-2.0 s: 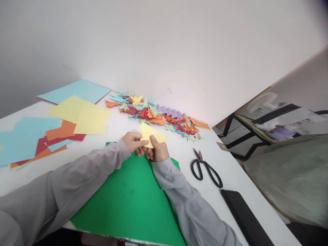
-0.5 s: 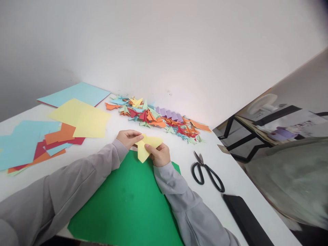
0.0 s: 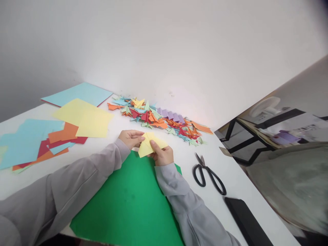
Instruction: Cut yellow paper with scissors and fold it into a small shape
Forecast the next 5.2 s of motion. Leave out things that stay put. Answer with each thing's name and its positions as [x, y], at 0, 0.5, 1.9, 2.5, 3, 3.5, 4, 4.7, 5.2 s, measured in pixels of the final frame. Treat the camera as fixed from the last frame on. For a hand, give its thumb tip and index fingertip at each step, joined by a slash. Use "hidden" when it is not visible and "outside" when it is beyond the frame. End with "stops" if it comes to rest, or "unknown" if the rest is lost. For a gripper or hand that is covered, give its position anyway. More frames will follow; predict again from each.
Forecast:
small folded yellow paper: [150, 145] [144, 148] [144, 150] [144, 152] stops
left hand: [148, 138]/[145, 134] [145, 142]/[146, 133] [147, 143]/[145, 141] [148, 143]/[144, 139] [146, 142]/[145, 142] [144, 141]/[144, 141] [145, 141]/[144, 141] [147, 146]/[144, 141] [147, 147]/[142, 141]
right hand: [151, 140]/[150, 141] [149, 144]/[152, 138] [147, 144]/[149, 143] [149, 142]/[152, 142] [149, 142]/[152, 142] [151, 140]/[151, 146] stops

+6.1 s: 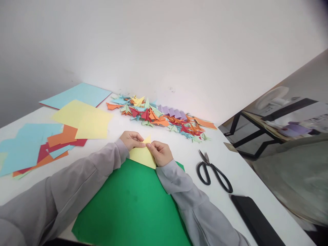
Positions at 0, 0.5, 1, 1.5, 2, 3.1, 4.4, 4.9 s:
small folded yellow paper: [143, 154] [141, 157] [143, 163] [145, 161] [145, 141] [151, 146] [152, 143] [154, 144]
left hand: [148, 146]/[142, 142] [150, 145]/[144, 145] [152, 144]/[146, 144] [150, 146]/[147, 145] [140, 129]/[137, 129] [149, 145]/[147, 139] [150, 144]/[145, 142] [150, 144]/[147, 141]
right hand: [146, 143]/[150, 152] [142, 148]/[149, 156] [142, 152]/[149, 158] [148, 145]/[150, 155] [148, 145]/[145, 143] [149, 145]/[150, 140] [148, 144]/[149, 143] [148, 143]/[148, 144]

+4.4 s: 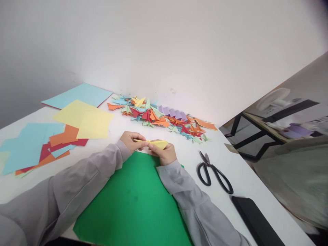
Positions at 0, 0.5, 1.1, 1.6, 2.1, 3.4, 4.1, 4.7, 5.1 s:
right hand: [148, 144]/[149, 143] [149, 144]/[149, 144] [148, 144]/[148, 144] [149, 143]/[149, 145] [154, 139]/[150, 143] [150, 142]/[150, 142] stops

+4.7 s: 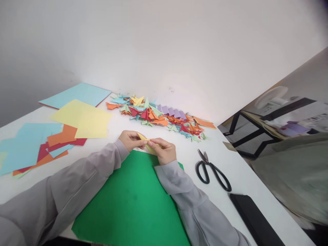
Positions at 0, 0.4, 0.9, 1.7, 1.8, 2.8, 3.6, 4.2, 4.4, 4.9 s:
small folded yellow paper: [149, 145] [151, 147] [150, 148] [149, 150] [150, 150] [148, 144] [147, 145] [148, 145] [148, 156] [149, 160]
left hand: [149, 142]/[147, 140] [149, 141]/[148, 142] [148, 137]/[146, 138] [152, 145]/[145, 145] [152, 144]/[145, 145] [150, 141]/[147, 138] [148, 141]/[145, 140] [148, 138]/[144, 138] [151, 149]/[145, 148] [153, 154]/[146, 152]
right hand: [148, 142]/[149, 141] [149, 143]/[151, 142] [149, 144]/[150, 143] [148, 144]/[150, 143] [149, 143]/[150, 143] [149, 142]/[148, 141] [152, 139]/[148, 142] [154, 138]/[150, 146] [152, 140]/[150, 154] [147, 143]/[147, 157]

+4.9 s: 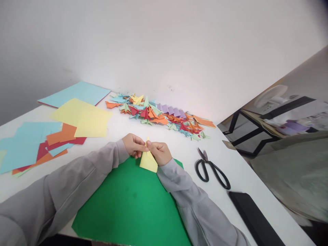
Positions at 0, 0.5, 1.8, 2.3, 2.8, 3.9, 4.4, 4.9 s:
small folded yellow paper: [148, 159] [147, 158] [146, 152] [145, 153] [147, 151] [150, 148] stops
left hand: [152, 152]/[146, 150] [154, 154]/[147, 154] [153, 146]/[141, 150] [153, 149]/[142, 151] [150, 142]/[142, 149] [149, 146]/[144, 151] [150, 145]/[144, 152] [154, 145]/[147, 149]
right hand: [147, 142]/[147, 156] [148, 140]/[149, 154] [144, 143]/[154, 155] [146, 141]/[148, 153] [148, 139]/[150, 151] [152, 137]/[155, 150] [154, 135]/[156, 149] [153, 136]/[152, 148]

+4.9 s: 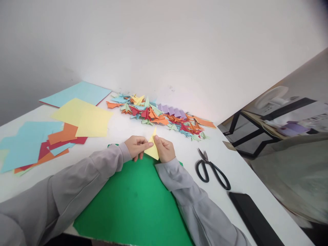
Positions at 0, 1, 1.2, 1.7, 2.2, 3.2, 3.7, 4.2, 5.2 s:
small folded yellow paper: [152, 148] [146, 142] [146, 143] [147, 137] [146, 134] [144, 128] [143, 129] [145, 127] [150, 133]
left hand: [154, 145]/[148, 149] [151, 138]/[142, 136] [151, 139]/[143, 137] [149, 138]/[143, 134] [148, 140]/[143, 132] [145, 133]/[141, 126] [144, 132]/[139, 126] [143, 130]/[140, 125] [143, 132]/[140, 130]
right hand: [154, 136]/[153, 148] [150, 139]/[151, 145] [151, 138]/[153, 147] [146, 140]/[148, 145] [147, 137]/[151, 145] [144, 132]/[152, 140] [145, 131]/[149, 139] [149, 129]/[151, 138] [141, 135]/[142, 135]

